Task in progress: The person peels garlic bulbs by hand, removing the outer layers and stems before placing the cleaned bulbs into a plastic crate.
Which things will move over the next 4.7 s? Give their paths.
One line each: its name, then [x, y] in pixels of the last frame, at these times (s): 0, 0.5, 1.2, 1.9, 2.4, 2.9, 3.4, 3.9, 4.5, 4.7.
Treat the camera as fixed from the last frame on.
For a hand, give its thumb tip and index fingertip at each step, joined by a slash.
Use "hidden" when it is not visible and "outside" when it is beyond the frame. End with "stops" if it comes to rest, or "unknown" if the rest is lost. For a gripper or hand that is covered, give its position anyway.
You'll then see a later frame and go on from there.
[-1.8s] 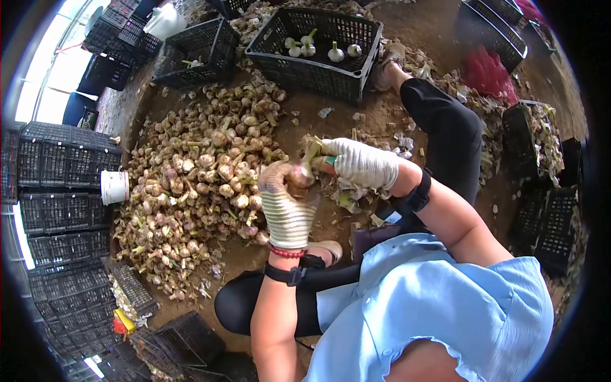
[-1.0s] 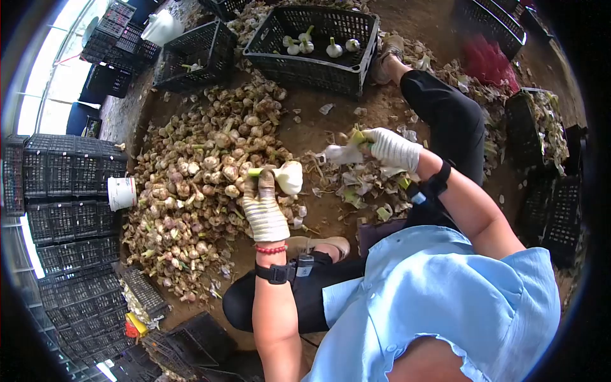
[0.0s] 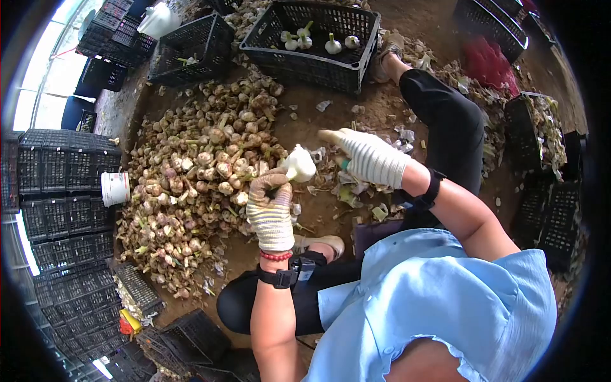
garlic bulb with stem: [300, 165] [303, 173] [296, 33] stops
garlic bulb with stem: hidden hidden hidden [264, 157] [290, 165] [280, 172] [287, 167] [293, 171] stops
small teal-handled knife: [344, 164] [334, 179] hidden hidden hidden [316, 157] [319, 157] stops
left hand: [287, 185]/[282, 179] [285, 173]/[277, 165] [208, 207]/[202, 197] [283, 172]/[250, 156] [296, 176]/[282, 160] [291, 174]/[268, 163] [295, 178]/[275, 160] [303, 184]/[284, 164] [305, 181]/[281, 161] [307, 183]/[279, 161]
right hand: [343, 158]/[323, 135] [321, 176]/[308, 153] [276, 147]/[271, 137] [275, 135]/[275, 143] [305, 147]/[285, 143] [296, 160]/[292, 163] [314, 164]/[304, 165] [300, 159]/[288, 156] [301, 161]/[296, 160] [306, 163]/[300, 160]

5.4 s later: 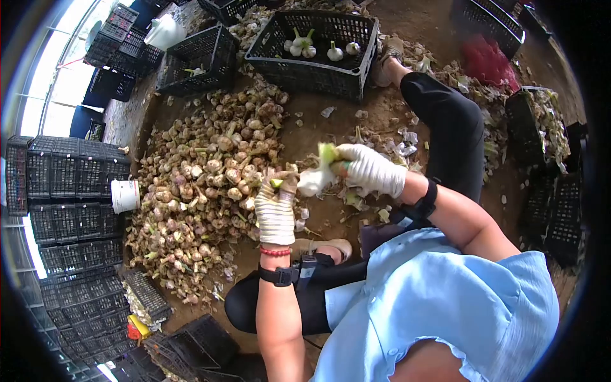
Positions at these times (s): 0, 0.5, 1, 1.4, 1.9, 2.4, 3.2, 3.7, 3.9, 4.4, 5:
garlic bulb with stem: [297, 182] [305, 166] [303, 166] [315, 162] [302, 160] [304, 165] [214, 85] [197, 70] [192, 66] stops
garlic bulb with stem: hidden hidden hidden hidden hidden hidden hidden hidden hidden [249, 190] [262, 176]
small teal-handled knife: [346, 166] [325, 181] [337, 176] [351, 153] [329, 169] [336, 161] hidden hidden hidden hidden hidden
left hand: [293, 175]/[290, 171] [304, 180]/[299, 166] [300, 181]/[295, 171] [305, 183]/[302, 178] [302, 186]/[301, 182] [303, 188]/[302, 189] [195, 220]/[190, 213] [196, 219]/[193, 214] [206, 213]/[202, 207] [210, 207]/[205, 201] [279, 183]/[253, 167]
right hand: [336, 173]/[327, 169] [315, 174]/[317, 164] [330, 168]/[326, 154] [344, 142]/[345, 134] [317, 163]/[317, 150] [334, 150]/[338, 146] [195, 89]/[196, 77] [253, 181]/[247, 174] [258, 172]/[253, 167] [254, 188]/[250, 168] [268, 142]/[265, 143]

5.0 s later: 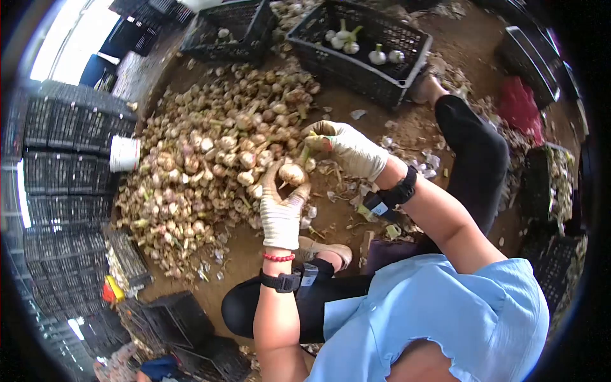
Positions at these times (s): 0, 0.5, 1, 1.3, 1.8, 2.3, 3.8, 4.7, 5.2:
garlic bulb with stem: [292, 174] [317, 161] [314, 168] [319, 168] [313, 174] [309, 175] [281, 80] [238, 38] [238, 38]
garlic bulb with stem: hidden hidden hidden hidden hidden hidden hidden [263, 186] [331, 173]
small teal-handled knife: hidden [370, 161] [362, 175] [368, 167] hidden hidden hidden [294, 193] [362, 151]
left hand: [308, 185]/[283, 161] [337, 182]/[344, 166] [337, 195]/[325, 175] [360, 198]/[328, 170] [303, 176]/[308, 167] [311, 178]/[309, 174] [204, 213]/[192, 203] [261, 185]/[261, 176] [342, 186]/[315, 153]
right hand: [310, 139]/[304, 139] [357, 155]/[337, 158] [341, 176]/[336, 176] [350, 174]/[338, 167] [359, 206]/[343, 208] [365, 181]/[355, 176] [256, 92]/[256, 97] [277, 191]/[265, 163] [343, 153]/[344, 147]

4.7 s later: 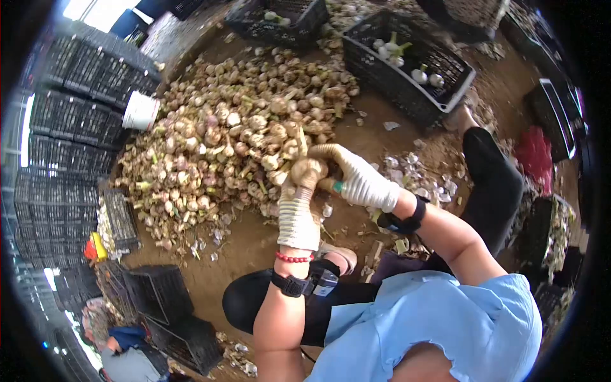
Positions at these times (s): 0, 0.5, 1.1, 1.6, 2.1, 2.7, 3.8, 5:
garlic bulb with stem: [307, 172] [383, 175] [363, 184] [364, 177] [365, 185] [375, 187] [364, 167] [430, 66]
small teal-handled knife: [337, 186] [416, 160] [387, 183] [395, 180] [405, 176] [413, 184] [413, 188] hidden
left hand: [309, 171]/[305, 161] [386, 189]/[375, 151] [389, 194]/[366, 164] [357, 175]/[347, 160] [370, 194]/[359, 166] [376, 192]/[360, 163] [352, 178]/[347, 166] [259, 173]/[246, 160]
right hand: [321, 181]/[313, 150] [402, 157]/[399, 152] [375, 181]/[378, 164] [418, 165]/[417, 142] [390, 167]/[376, 165] [401, 180]/[392, 177] [404, 178]/[405, 160] [433, 78]/[424, 68]

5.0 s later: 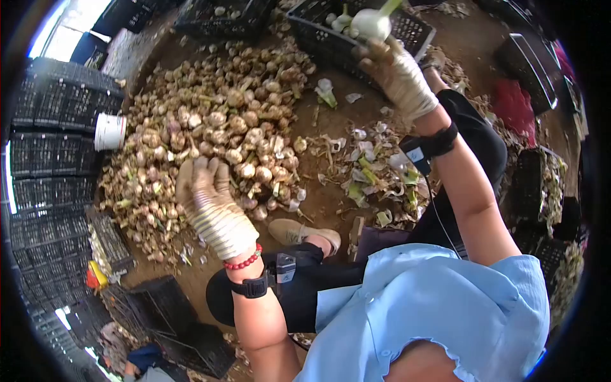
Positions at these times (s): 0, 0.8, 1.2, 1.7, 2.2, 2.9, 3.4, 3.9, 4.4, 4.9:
garlic bulb with stem: hidden [272, 160] [299, 142] [292, 151] [298, 153] [301, 163] [298, 150] [307, 148] [297, 141] [298, 142]
small teal-handled knife: hidden hidden hidden hidden [350, 151] [354, 173] [347, 171] [340, 169] [383, 155] [341, 165]
left hand: [201, 171]/[189, 161] [244, 171]/[221, 162] [326, 163]/[303, 125] [321, 170]/[292, 148] [324, 178]/[302, 154] [314, 155]/[301, 143] [283, 160]/[280, 150] [312, 173]/[305, 158] [291, 166]/[282, 157] [309, 170]/[301, 160]
right hand: [374, 37]/[366, 29] [274, 157]/[268, 149] [368, 134]/[334, 120] [367, 121]/[351, 113] [324, 151]/[319, 154] [341, 170]/[330, 160] [366, 143]/[362, 140] [336, 156]/[342, 146] [384, 148]/[379, 133] [334, 156]/[333, 144]

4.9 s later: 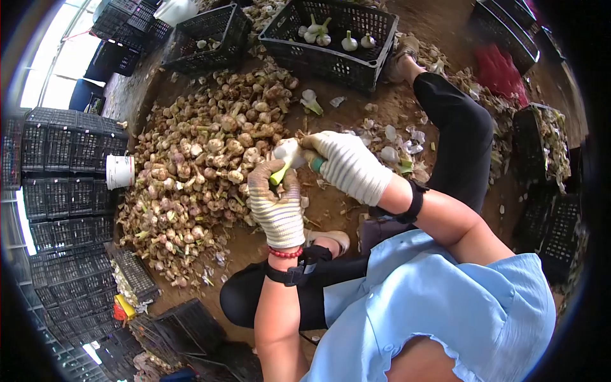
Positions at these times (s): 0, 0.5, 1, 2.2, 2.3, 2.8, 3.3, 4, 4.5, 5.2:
garlic bulb with stem: [289, 153] [294, 150] [291, 160] [350, 49] stops
garlic bulb with stem: hidden hidden hidden [278, 178] [287, 169] [305, 164] [301, 164] [291, 167] [300, 160] [282, 156]
small teal-handled knife: [317, 163] [357, 144] [355, 148] hidden hidden [327, 146] [332, 149] [323, 161] [316, 169] [346, 136]
left hand: [289, 173]/[279, 165] [281, 175]/[275, 165] [278, 174]/[271, 167] [283, 183]/[260, 163] [302, 177]/[280, 156] [315, 173]/[295, 152] [317, 169]/[285, 153] [268, 166]/[268, 162] [295, 170]/[289, 162] [273, 177]/[266, 173]
right hand: [308, 156]/[306, 146] [355, 137]/[355, 132] [350, 144]/[342, 120] [292, 146]/[286, 146] [304, 132]/[292, 132] [309, 139]/[298, 142] [314, 149]/[308, 149] [347, 141]/[344, 140] [315, 160]/[312, 148] [339, 131]/[340, 125]

